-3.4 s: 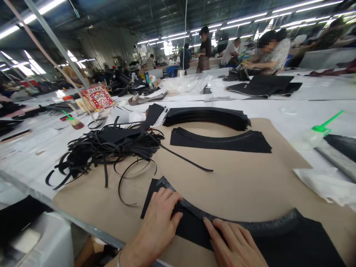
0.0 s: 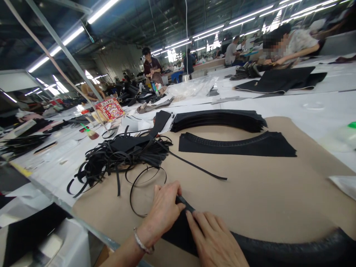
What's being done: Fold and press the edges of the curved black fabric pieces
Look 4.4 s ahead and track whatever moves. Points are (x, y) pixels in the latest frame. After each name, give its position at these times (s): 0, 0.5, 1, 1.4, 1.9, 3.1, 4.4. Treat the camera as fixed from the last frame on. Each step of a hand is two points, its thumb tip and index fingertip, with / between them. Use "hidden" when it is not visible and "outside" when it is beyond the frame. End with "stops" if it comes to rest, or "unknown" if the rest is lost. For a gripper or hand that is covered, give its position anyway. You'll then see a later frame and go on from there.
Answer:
curved black fabric piece: (245, 254) (232, 246) (230, 244) (231, 245) (228, 246) (223, 242) (211, 234)
left hand: (181, 203)/(181, 198) (172, 195)/(174, 192) (171, 195)/(174, 190) (167, 205)/(179, 198) (169, 195)/(180, 187) (166, 192)/(175, 198) (157, 207)/(171, 201)
right hand: (198, 232)/(191, 215) (196, 228)/(188, 214) (193, 229)/(186, 215) (194, 227)/(184, 212) (187, 210)/(182, 198) (189, 213)/(177, 203) (181, 211)/(169, 192)

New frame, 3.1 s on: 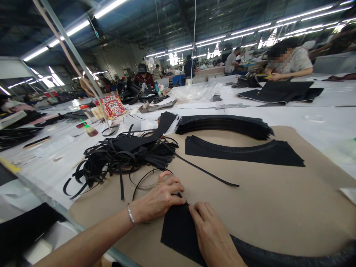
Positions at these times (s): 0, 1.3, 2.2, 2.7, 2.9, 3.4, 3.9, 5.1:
curved black fabric piece: (242, 255) (230, 245) (227, 241) (230, 243) (230, 244) (231, 244) (233, 246) (236, 250)
left hand: (177, 198)/(186, 204) (167, 213)/(182, 207) (165, 215)/(181, 208) (168, 194)/(175, 194) (172, 192)/(176, 193) (171, 188)/(174, 192) (174, 187)/(175, 191) (174, 187)/(176, 187)
right hand: (201, 221)/(187, 210) (192, 219)/(179, 197) (193, 219)/(180, 197) (187, 212)/(179, 199) (188, 212)/(179, 199) (189, 215)/(181, 199) stops

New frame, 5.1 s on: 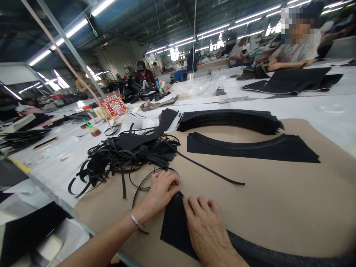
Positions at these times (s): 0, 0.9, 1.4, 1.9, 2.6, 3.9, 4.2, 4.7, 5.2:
curved black fabric piece: (240, 253) outside outside outside outside outside outside outside outside
left hand: (175, 186)/(177, 186) (184, 211)/(202, 218) (191, 217)/(205, 222) (195, 217)/(208, 227) (198, 231)/(215, 228) (212, 252)/(229, 244) (227, 251)/(242, 246) (235, 254)/(257, 262) (232, 257)/(260, 263)
right hand: (191, 216)/(183, 201) (211, 227)/(204, 223) (213, 227)/(205, 221) (219, 234)/(212, 236) (230, 240)/(219, 244) (250, 255)/(243, 263) (252, 256)/(244, 254) outside/(255, 257) outside

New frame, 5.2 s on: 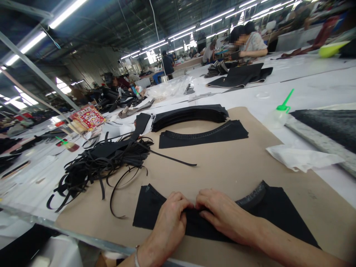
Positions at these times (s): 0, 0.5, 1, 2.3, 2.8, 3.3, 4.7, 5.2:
curved black fabric piece: (206, 226) (206, 226) (208, 228) (205, 242) (195, 236) (198, 238) (210, 243) (212, 247)
left hand: (180, 214)/(197, 212) (186, 224)/(198, 210) (185, 228)/(199, 211) (162, 209)/(171, 196) (157, 195)/(163, 188) (182, 218)/(197, 217) (195, 224)/(214, 229) (201, 237)/(215, 228)
right hand: (205, 212)/(201, 214) (205, 212)/(205, 221) (212, 213)/(211, 224) unknown

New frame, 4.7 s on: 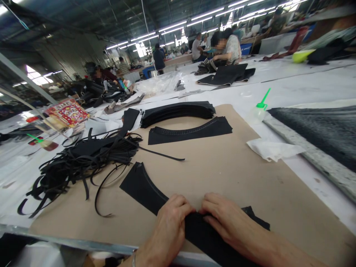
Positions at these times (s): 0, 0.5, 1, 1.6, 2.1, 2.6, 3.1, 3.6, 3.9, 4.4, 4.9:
curved black fabric piece: (195, 230) (197, 233) (200, 235) (199, 235) (197, 234) (197, 233) (197, 232) (195, 230) (193, 228) stops
left hand: (181, 214)/(199, 217) (186, 226)/(200, 216) (188, 228)/(204, 216) (197, 230)/(212, 217) (204, 229)/(218, 217) (212, 225)/(222, 218) (218, 226)/(233, 228) (222, 230)/(235, 220) (222, 229)/(239, 219) (222, 232)/(241, 222) (227, 234)/(246, 220)
right hand: (208, 216)/(203, 222) (214, 221)/(210, 229) (225, 223)/(217, 229) (229, 226)/(222, 231) (227, 227)/(221, 229) (233, 228)/(232, 224) (241, 226)/(239, 229) (252, 226)/(245, 229) (256, 227)/(244, 225) (262, 229)/(248, 228) (274, 231)/(252, 225)

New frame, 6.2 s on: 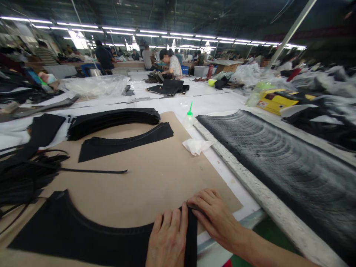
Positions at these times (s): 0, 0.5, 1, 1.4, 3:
curved black fabric piece: (125, 247) (184, 223) (111, 249) (114, 248) (120, 250)
right hand: (193, 210)/(185, 208) (188, 224)/(180, 210) (191, 211)/(172, 202) (183, 227)/(160, 217) unknown

